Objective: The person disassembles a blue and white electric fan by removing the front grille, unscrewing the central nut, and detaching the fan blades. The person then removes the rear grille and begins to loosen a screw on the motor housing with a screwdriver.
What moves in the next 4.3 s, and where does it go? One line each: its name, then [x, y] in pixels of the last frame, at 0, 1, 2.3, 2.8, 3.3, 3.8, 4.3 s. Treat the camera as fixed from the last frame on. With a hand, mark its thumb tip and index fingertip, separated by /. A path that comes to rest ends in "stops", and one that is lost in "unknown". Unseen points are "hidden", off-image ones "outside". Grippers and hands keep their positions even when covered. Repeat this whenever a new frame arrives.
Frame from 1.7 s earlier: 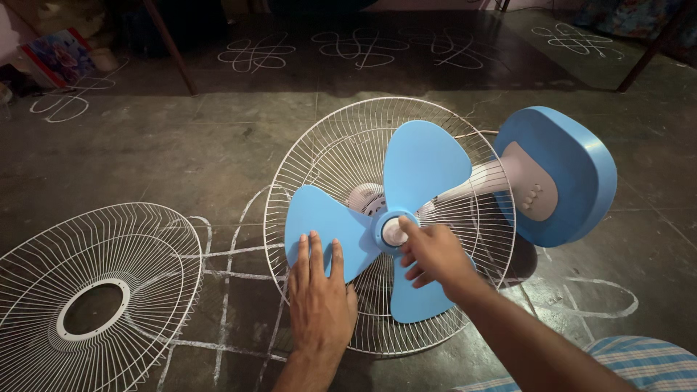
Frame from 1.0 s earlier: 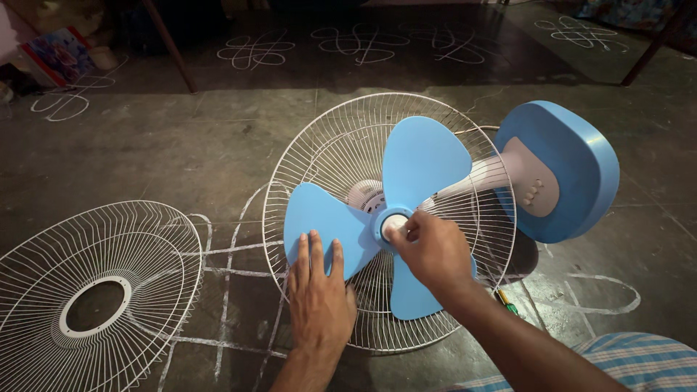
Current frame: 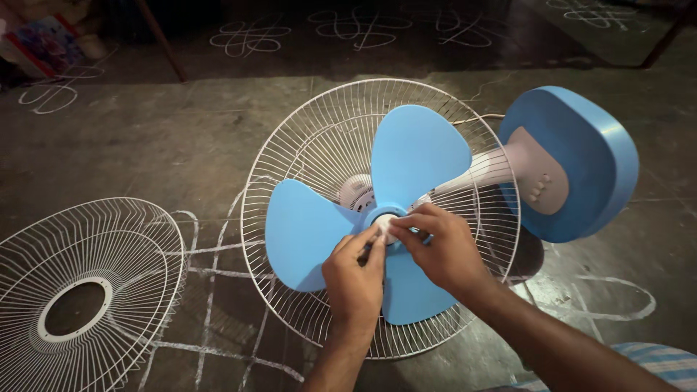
left hand: [382, 239]/[375, 224] [393, 258]/[378, 218] [395, 272]/[381, 219] [387, 269]/[378, 226] [392, 273]/[372, 223] [380, 259]/[371, 224] [386, 268]/[371, 225]
right hand: [393, 233]/[392, 220] [399, 257]/[389, 220] [392, 273]/[393, 226] [400, 270]/[408, 218] [392, 280]/[403, 213] [397, 269]/[420, 203] [395, 277]/[404, 218]

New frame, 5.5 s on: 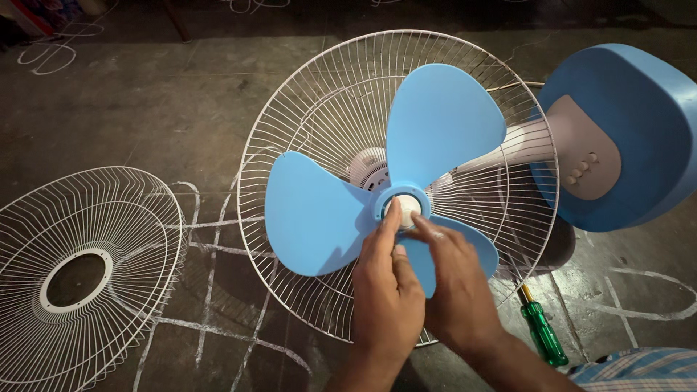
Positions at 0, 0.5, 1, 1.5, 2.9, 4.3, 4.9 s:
left hand: [397, 248]/[393, 201] [401, 258]/[392, 219] [392, 248]/[386, 206] [404, 263]/[394, 229] [407, 259]/[389, 210] [401, 249]/[386, 215] [390, 261]/[395, 208]
right hand: [411, 275]/[418, 216] [408, 266]/[420, 196] [409, 269]/[420, 216] [411, 268]/[422, 195] [412, 275]/[414, 213] [416, 259]/[429, 198] [406, 286]/[421, 215]

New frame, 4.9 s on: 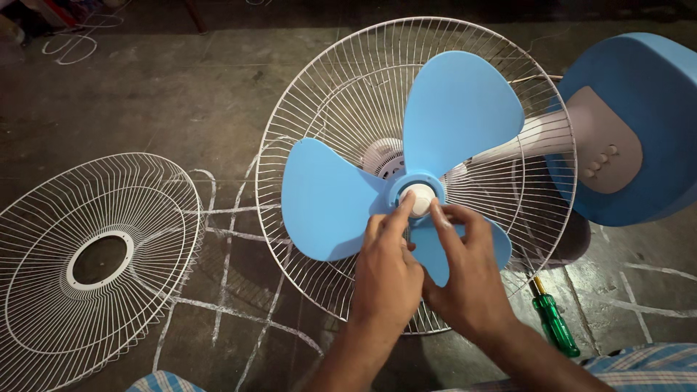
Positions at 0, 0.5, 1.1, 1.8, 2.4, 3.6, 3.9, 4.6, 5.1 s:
left hand: [403, 247]/[409, 194] [404, 234]/[393, 197] [409, 243]/[396, 198] [410, 252]/[402, 191] [413, 253]/[391, 196] [409, 255]/[393, 194] [407, 239]/[403, 179] [412, 238]/[393, 196] [409, 237]/[422, 186]
right hand: [418, 271]/[435, 201] [420, 252]/[441, 178] [409, 277]/[428, 208] [411, 282]/[432, 197] [427, 238]/[441, 178] [416, 274]/[429, 192] [402, 285]/[430, 205] [421, 245]/[439, 179] [403, 286]/[431, 198]

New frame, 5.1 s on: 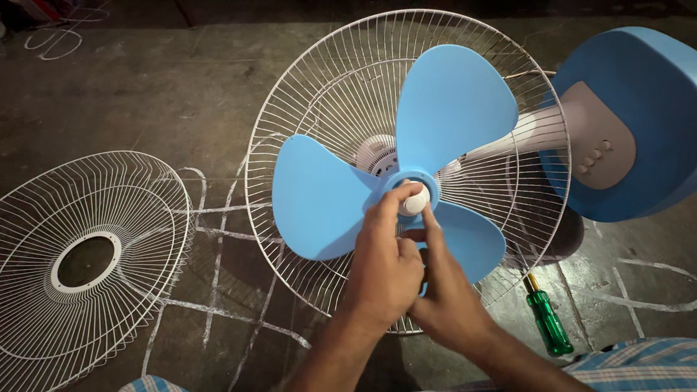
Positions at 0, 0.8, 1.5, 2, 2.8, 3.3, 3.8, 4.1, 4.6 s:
left hand: [403, 240]/[416, 188] [397, 243]/[401, 203] [396, 234]/[395, 209] [401, 244]/[409, 195] [398, 242]/[394, 206] [391, 234]/[398, 187] [395, 237]/[390, 193] [395, 235]/[389, 193] [401, 234]/[388, 199]
right hand: [397, 289]/[426, 199] [402, 280]/[433, 189] [407, 275]/[435, 184] [393, 297]/[421, 221] [410, 276]/[423, 202] [402, 284]/[412, 226] [411, 219]/[417, 184] [411, 219]/[417, 187] [408, 227]/[424, 194]

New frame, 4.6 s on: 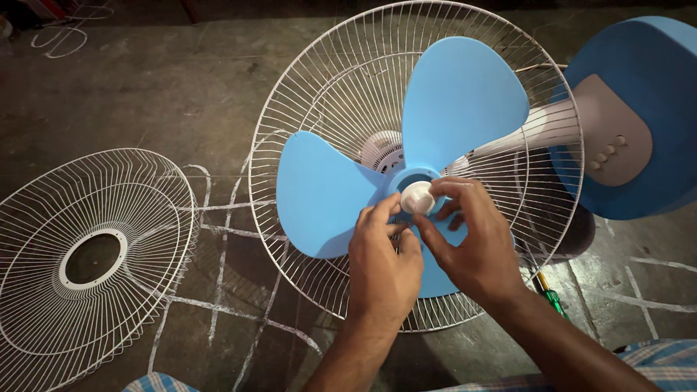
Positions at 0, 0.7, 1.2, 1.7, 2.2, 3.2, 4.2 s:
white plastic blade nut: [417, 198] [415, 203] [430, 199] [452, 212] [505, 241] [547, 294] [585, 285]
left hand: [409, 229]/[396, 194] [408, 209]/[394, 192] [406, 200]/[414, 201] [421, 220]/[421, 193] [472, 238]/[478, 242] [524, 268]/[491, 247] [593, 275]/[541, 241]
right hand: [416, 222]/[433, 189] [425, 216]/[416, 213] [460, 205]/[437, 202] [504, 226]/[470, 185] [566, 242]/[524, 225] [654, 338]/[618, 232] [653, 337]/[657, 275]

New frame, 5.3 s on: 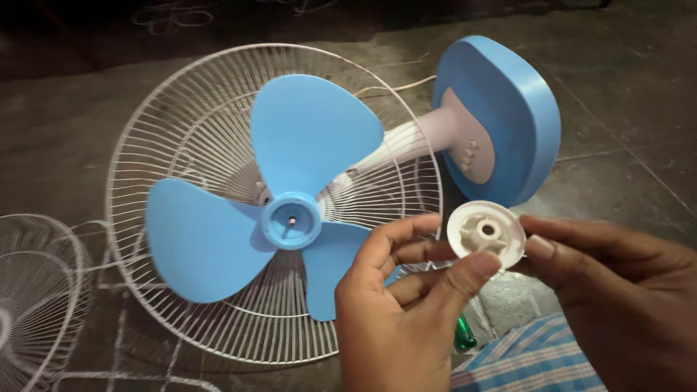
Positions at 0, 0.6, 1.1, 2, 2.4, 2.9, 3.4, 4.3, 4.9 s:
white plastic blade nut: [486, 234] [603, 231] [588, 253] [569, 263] [564, 254] stops
left hand: [487, 261]/[444, 225] [592, 224]/[587, 214] [586, 248]/[579, 241] [569, 259]/[558, 254] [566, 267]/[538, 257] [371, 298]/[355, 276] [212, 286]/[219, 268] [218, 242]/[170, 196] [271, 222]/[252, 204]
right hand: [548, 248]/[524, 231] [664, 240]/[643, 225] [634, 259]/[624, 248] [605, 268]/[599, 260] [613, 269]/[605, 264] [602, 246]/[601, 234] [507, 225]/[503, 213] [288, 225]/[304, 197] [283, 222]/[312, 205]

